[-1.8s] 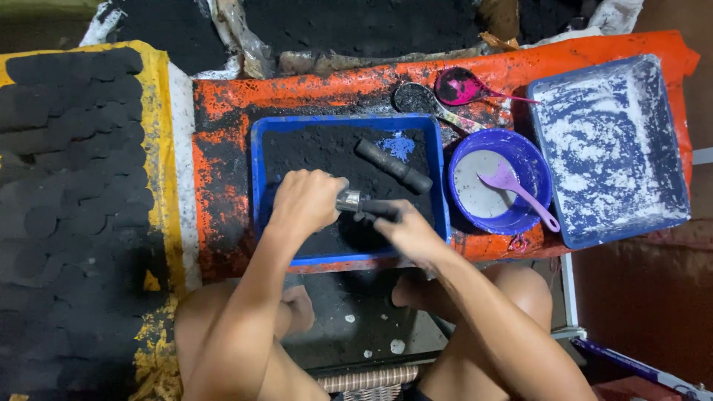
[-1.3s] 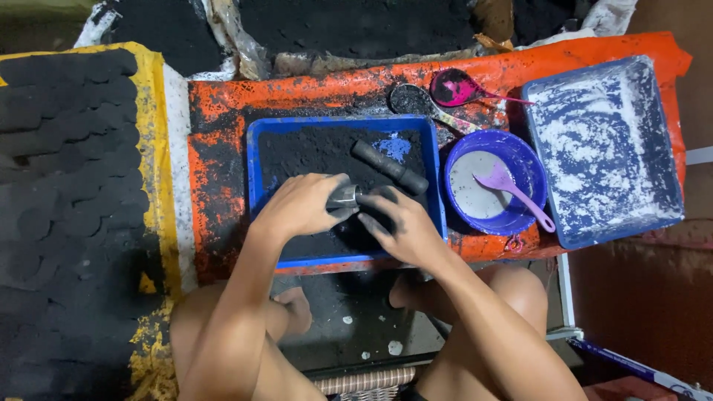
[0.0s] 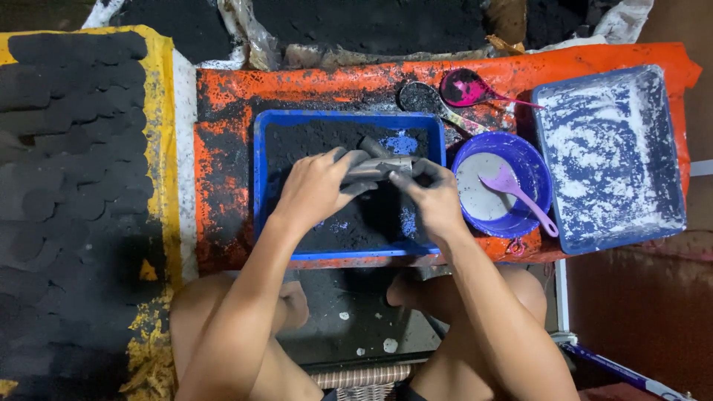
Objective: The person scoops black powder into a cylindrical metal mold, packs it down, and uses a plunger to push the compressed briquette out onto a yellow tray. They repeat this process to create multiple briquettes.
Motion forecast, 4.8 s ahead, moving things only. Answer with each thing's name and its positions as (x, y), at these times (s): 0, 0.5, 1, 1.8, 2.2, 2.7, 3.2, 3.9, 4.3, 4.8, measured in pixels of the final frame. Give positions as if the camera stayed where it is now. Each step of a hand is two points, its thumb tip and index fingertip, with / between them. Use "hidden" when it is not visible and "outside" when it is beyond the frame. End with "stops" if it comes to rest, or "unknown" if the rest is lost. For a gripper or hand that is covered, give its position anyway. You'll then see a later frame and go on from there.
cylindrical metal mold: (382, 167) (389, 163) (390, 155) (365, 168) (385, 171) (379, 181) (403, 155) (396, 174) (391, 176) (384, 172)
left hand: (360, 185)/(360, 155) (387, 184)/(379, 144) (368, 160)/(362, 156) (342, 148)/(342, 144) (367, 161)/(365, 151) (375, 194)/(373, 185) (352, 233)/(326, 161) (364, 208)/(363, 177) (335, 198)/(344, 178) (316, 199)/(322, 181)
right hand: (391, 175)/(405, 179) (405, 158)/(408, 145) (416, 160)/(425, 149) (363, 190)/(375, 168) (368, 185)/(375, 168) (365, 195)/(369, 176) (381, 170)/(394, 159) (373, 190)/(387, 183) (376, 194)/(385, 183) (367, 189)/(374, 176)

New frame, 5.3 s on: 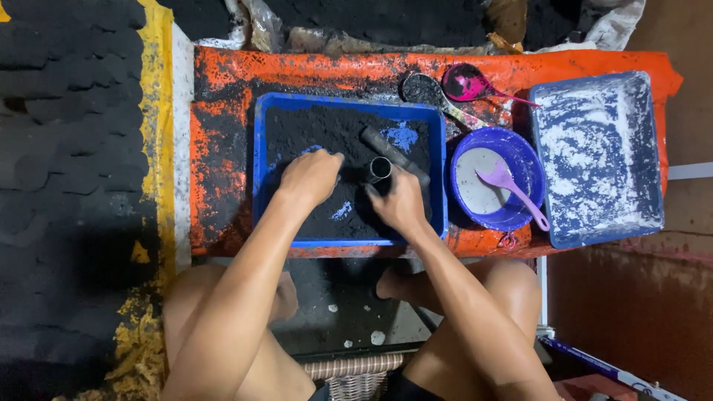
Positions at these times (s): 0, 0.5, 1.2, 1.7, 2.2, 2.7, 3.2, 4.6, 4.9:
left hand: (329, 177)/(336, 163) (352, 180)/(361, 143) (377, 181)/(391, 148) (358, 221)/(361, 148) (334, 179)/(347, 162) (384, 181)/(392, 148) (386, 190)/(399, 155) (398, 145)/(388, 137) (404, 169)/(399, 149)
right hand: (364, 186)/(374, 175) (365, 189)/(371, 172) (364, 189)/(371, 175) (364, 192)/(374, 173) (367, 193)/(378, 177) (371, 190)/(381, 189) (373, 184)/(379, 180) (370, 189)/(377, 172) (375, 184)/(380, 183)

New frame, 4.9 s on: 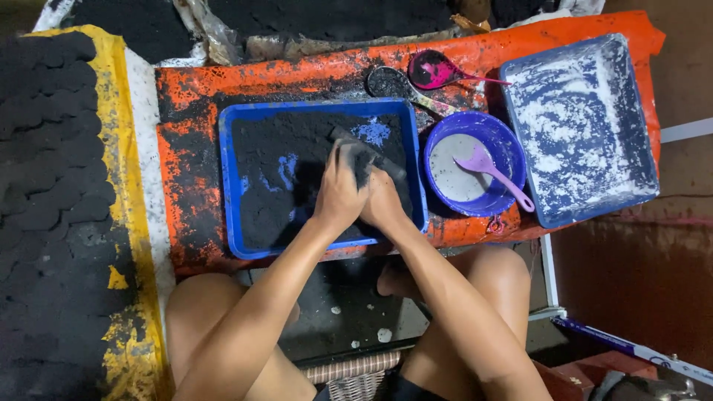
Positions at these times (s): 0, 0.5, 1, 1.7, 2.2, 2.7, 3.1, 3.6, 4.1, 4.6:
cylindrical metal mold: (353, 172) (349, 173) (349, 174) (341, 183) (342, 187) stops
black plunger rod: (377, 159) (377, 159) (368, 152) (376, 177) (350, 180) (349, 177) (347, 183) (350, 180) (347, 186) (345, 184)
left hand: (369, 166)/(361, 147) (369, 182)/(347, 143) (360, 185)/(343, 161) (348, 192)/(339, 175) stops
right hand: (347, 184)/(353, 182) (344, 188)/(346, 176) (390, 186)/(391, 162) (394, 155)/(409, 157) (376, 185)/(338, 137) (358, 183)/(341, 133) (366, 169)/(335, 153) (373, 167)/(339, 154) (366, 173)/(333, 165) (361, 178)/(327, 151)

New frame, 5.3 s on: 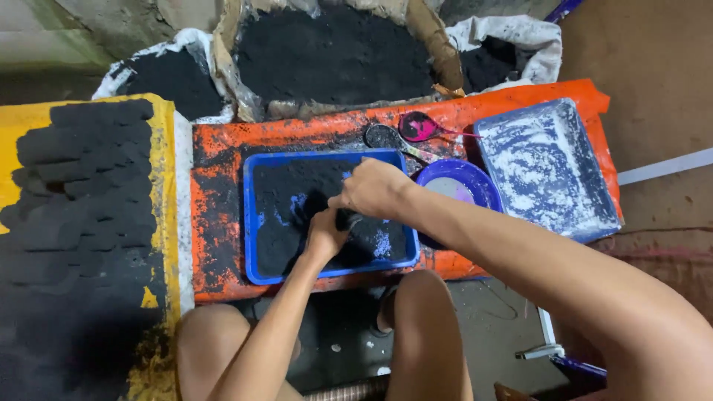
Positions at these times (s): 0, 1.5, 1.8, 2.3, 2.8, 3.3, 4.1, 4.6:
cylindrical metal mold: (343, 219) (344, 218) (343, 220) (343, 220) (344, 220) (347, 216) (353, 207) (350, 209)
black plunger rod: (346, 212) (347, 209) (348, 218) (349, 214) (350, 211) (353, 207) stops
left hand: (346, 225)/(341, 218) (353, 223)/(347, 207) (348, 221)/(344, 212) (349, 220)/(343, 216) (352, 221)/(347, 203) (356, 208)/(358, 214) (361, 207)/(357, 221) (356, 209)/(354, 221)
right hand: (361, 198)/(346, 207) (360, 210)/(347, 187) (356, 197)/(342, 211) (366, 198)/(351, 206) (352, 208)/(355, 197) (360, 205)/(352, 191) (370, 190)/(363, 193) (361, 198)/(356, 202)

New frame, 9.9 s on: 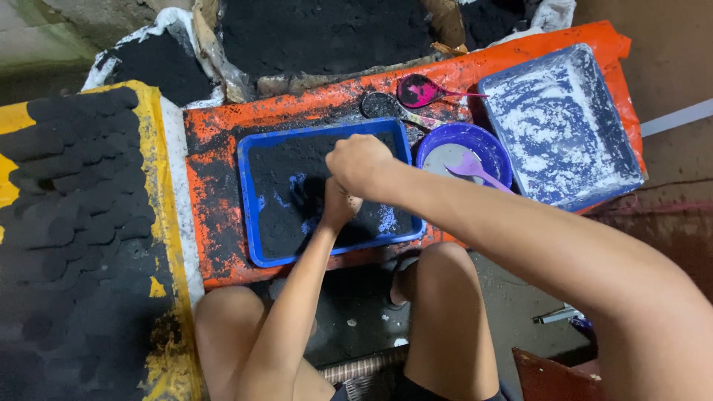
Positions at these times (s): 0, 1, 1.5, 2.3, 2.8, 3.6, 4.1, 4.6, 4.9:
cylindrical metal mold: hidden hidden hidden (352, 182) (317, 183) (294, 157) stops
black plunger rod: hidden hidden hidden (368, 180) (417, 133) (372, 161) stops
left hand: (358, 187)/(360, 191) (349, 191)/(351, 192) (336, 196)/(338, 199) (363, 180)/(356, 197) (342, 173)/(336, 181) (272, 128)/(272, 148) (279, 129)/(279, 149) stops
right hand: (347, 172)/(351, 175) (351, 174)/(355, 174) (355, 169)/(357, 175) (380, 158)/(381, 156) (436, 151)/(440, 126) (384, 171)/(389, 159) (384, 169)/(389, 159) (381, 168)/(387, 158) (378, 169)/(384, 158)

